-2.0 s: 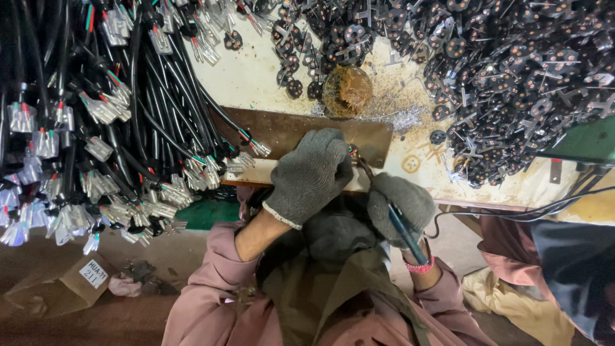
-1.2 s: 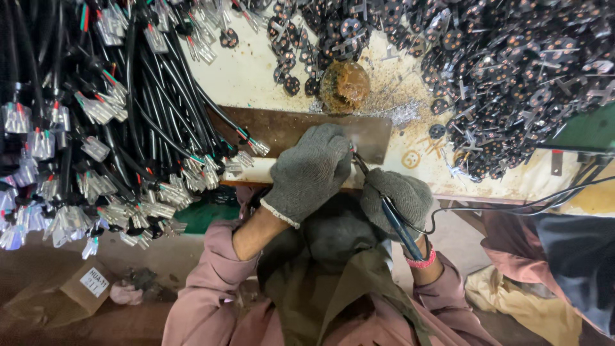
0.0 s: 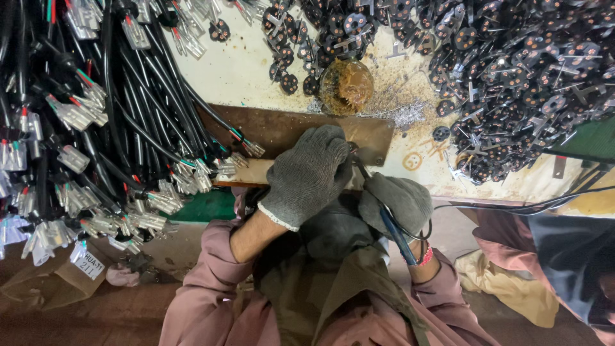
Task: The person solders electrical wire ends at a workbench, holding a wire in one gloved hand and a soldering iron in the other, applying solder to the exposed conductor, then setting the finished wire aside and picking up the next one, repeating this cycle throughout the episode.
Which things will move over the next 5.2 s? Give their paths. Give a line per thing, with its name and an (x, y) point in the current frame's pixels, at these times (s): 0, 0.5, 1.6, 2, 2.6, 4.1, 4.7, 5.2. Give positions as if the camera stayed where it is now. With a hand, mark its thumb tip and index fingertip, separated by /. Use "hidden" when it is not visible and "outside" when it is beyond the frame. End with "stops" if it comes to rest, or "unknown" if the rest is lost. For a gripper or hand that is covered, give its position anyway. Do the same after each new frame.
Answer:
blue-handled soldering iron: (387, 217) (387, 213) (392, 210) (457, 230) (386, 201) (427, 212) (424, 179) (424, 172)
round black contact disc: (352, 147) hidden (350, 149) (345, 146) (330, 146) (354, 153) (386, 168) hidden
left hand: (346, 162)/(341, 151) (348, 158)/(346, 146) (345, 159)/(341, 149) (339, 148)/(333, 146) (326, 155)/(319, 150) (352, 160)/(346, 156) (312, 198)/(314, 180) (315, 162)/(319, 133)
right hand: (362, 195)/(371, 184) (362, 187)/(371, 181) (368, 180)/(378, 174) (440, 190)/(459, 187) (382, 166)/(378, 155) (389, 186)/(406, 177) (420, 157)/(431, 144) (398, 152)/(409, 144)

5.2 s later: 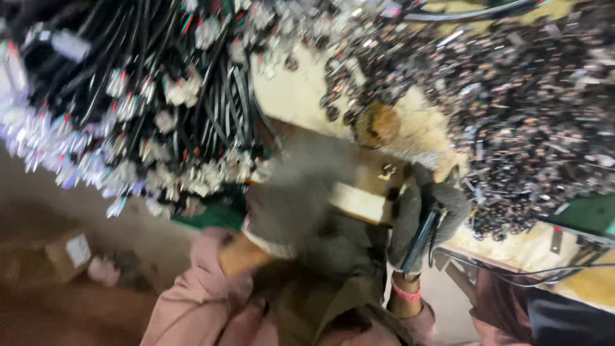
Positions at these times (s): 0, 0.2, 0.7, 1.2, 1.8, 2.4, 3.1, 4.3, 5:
blue-handled soldering iron: (430, 224) (426, 221) (428, 250) (411, 248) (406, 239) (403, 250) (412, 243) (408, 236) (380, 254)
black cable with coloured wire ends: hidden hidden (236, 135) (346, 209) (351, 206) (352, 210) (356, 216) (271, 199) (271, 201)
left hand: (337, 183)/(346, 159) (255, 119)/(250, 93) (332, 203)/(333, 179) (350, 215)/(346, 210) (345, 207)/(351, 198) (345, 219)/(349, 207) (354, 220)/(356, 215) (354, 189)/(352, 182) (357, 196)/(355, 185)
right hand: (408, 201)/(420, 195) (407, 191)/(429, 188) (385, 208)/(400, 202) (378, 218)/(388, 206) (373, 211)/(402, 206) (360, 224)/(372, 225) (368, 228)/(381, 221) (383, 225)/(395, 210) (363, 236)/(366, 223)

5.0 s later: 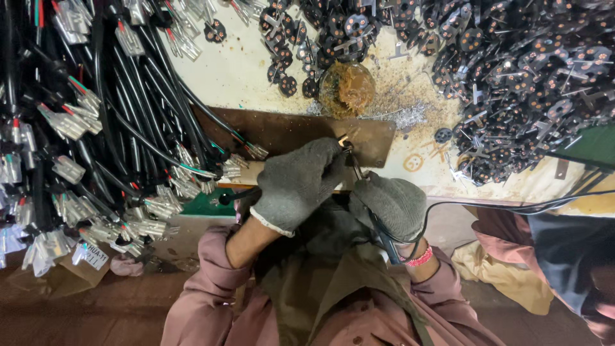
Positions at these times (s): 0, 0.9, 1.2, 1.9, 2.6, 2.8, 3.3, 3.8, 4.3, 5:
blue-handled soldering iron: (377, 216) (385, 212) (387, 214) (383, 211) (415, 193) (430, 230) (374, 221) (402, 199) (397, 204) (408, 196)
black cable with coloured wire ends: (250, 193) (251, 191) (251, 193) (251, 193) (253, 184) (251, 187) (252, 190) (332, 163) (339, 164) (341, 171)
round black contact disc: (346, 146) (346, 146) hidden hidden (351, 164) (353, 159) (352, 162) (350, 167) (340, 161) (354, 173)
left hand: (342, 163)/(337, 152) (342, 163)/(341, 147) (344, 173)/(341, 148) (346, 175)/(340, 155) (340, 156)/(340, 146) (345, 159)/(342, 151) (346, 153)/(335, 148) (348, 167)/(335, 154) (334, 172)/(335, 157) (344, 177)/(342, 167)
right hand: (357, 200)/(357, 189) (359, 197)/(369, 182) (360, 196)/(370, 185) (354, 196)/(369, 183) (389, 189)/(398, 175) (399, 192)/(414, 178) (347, 185)/(356, 172) (360, 177)/(371, 171) (359, 180)/(393, 167) (363, 175)/(397, 156)

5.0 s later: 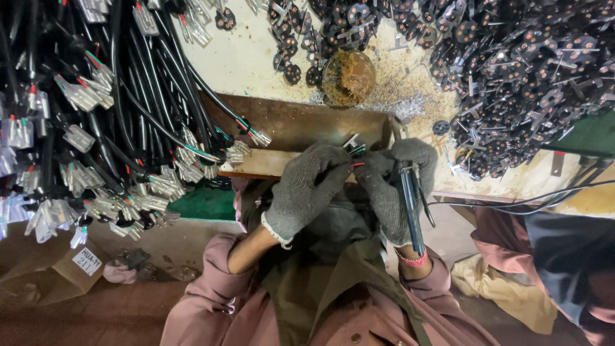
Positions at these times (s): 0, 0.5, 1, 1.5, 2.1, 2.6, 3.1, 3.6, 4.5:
blue-handled soldering iron: (407, 190) (418, 187) (381, 189) (382, 185) (386, 181) (392, 210) (381, 210) (392, 204) (391, 205)
black cable with coloured wire ends: (341, 165) (330, 77) (340, 177) (342, 154) (249, 180) (251, 179) (254, 185) stops
left hand: (344, 171)/(343, 162) (316, 85)/(312, 80) (341, 178)/(342, 168) (342, 169)/(342, 152) (340, 158)/(340, 145) (342, 157)/(341, 144) (347, 166)/(344, 152) (345, 162)/(346, 147) (345, 170)/(344, 154)
right hand: (363, 170)/(397, 151) (383, 158)/(421, 154) (358, 168)/(363, 148) (353, 167)/(361, 142) (350, 161)/(357, 139) (361, 190)/(379, 175) (356, 201)/(367, 184) (362, 192)/(375, 176) (360, 198)/(372, 180)

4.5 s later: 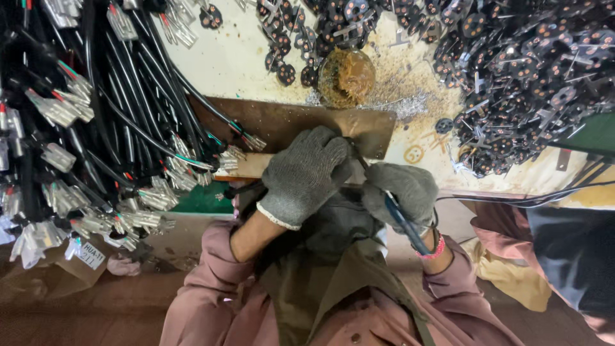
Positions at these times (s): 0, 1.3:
blue-handled soldering iron: (392, 204) (435, 169)
black cable with coloured wire ends: (250, 187) (237, 185)
left hand: (344, 168)/(343, 152) (325, 150)/(326, 141)
right hand: (359, 196)/(372, 179) (404, 108)/(424, 108)

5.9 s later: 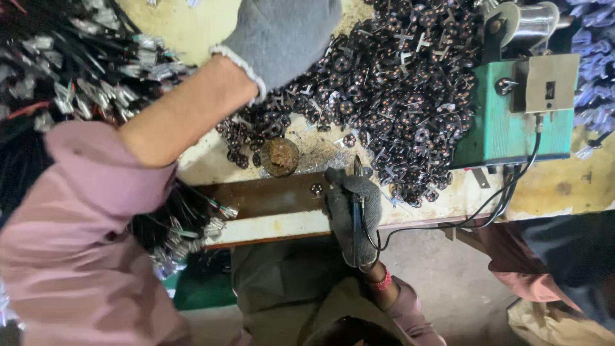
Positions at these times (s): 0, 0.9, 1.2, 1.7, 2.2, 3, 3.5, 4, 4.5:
blue-handled soldering iron: (357, 211) (370, 199) (371, 202) (383, 217) (388, 241) (353, 236) (351, 248) (362, 239) (358, 241)
black cable with coloured wire ends: hidden hidden (115, 219) (98, 253) (308, 247) (295, 233) (298, 235) (303, 239) (312, 234)
left hand: (313, 45)/(310, 22) (185, 188)/(170, 177) (141, 230)/(110, 216) (122, 268)/(139, 248) (306, 254)/(310, 239) (294, 238)/(294, 228) (299, 240)/(296, 229) (300, 247)/(300, 236) (312, 241)/(310, 234)
right hand: (334, 189)/(339, 179) (346, 180)/(360, 174) (355, 184)/(364, 176) (362, 200)/(361, 182) (364, 217)/(365, 208) (311, 235)/(315, 222) (317, 237)/(332, 215) (324, 242)/(324, 226) (324, 229)/(333, 215)

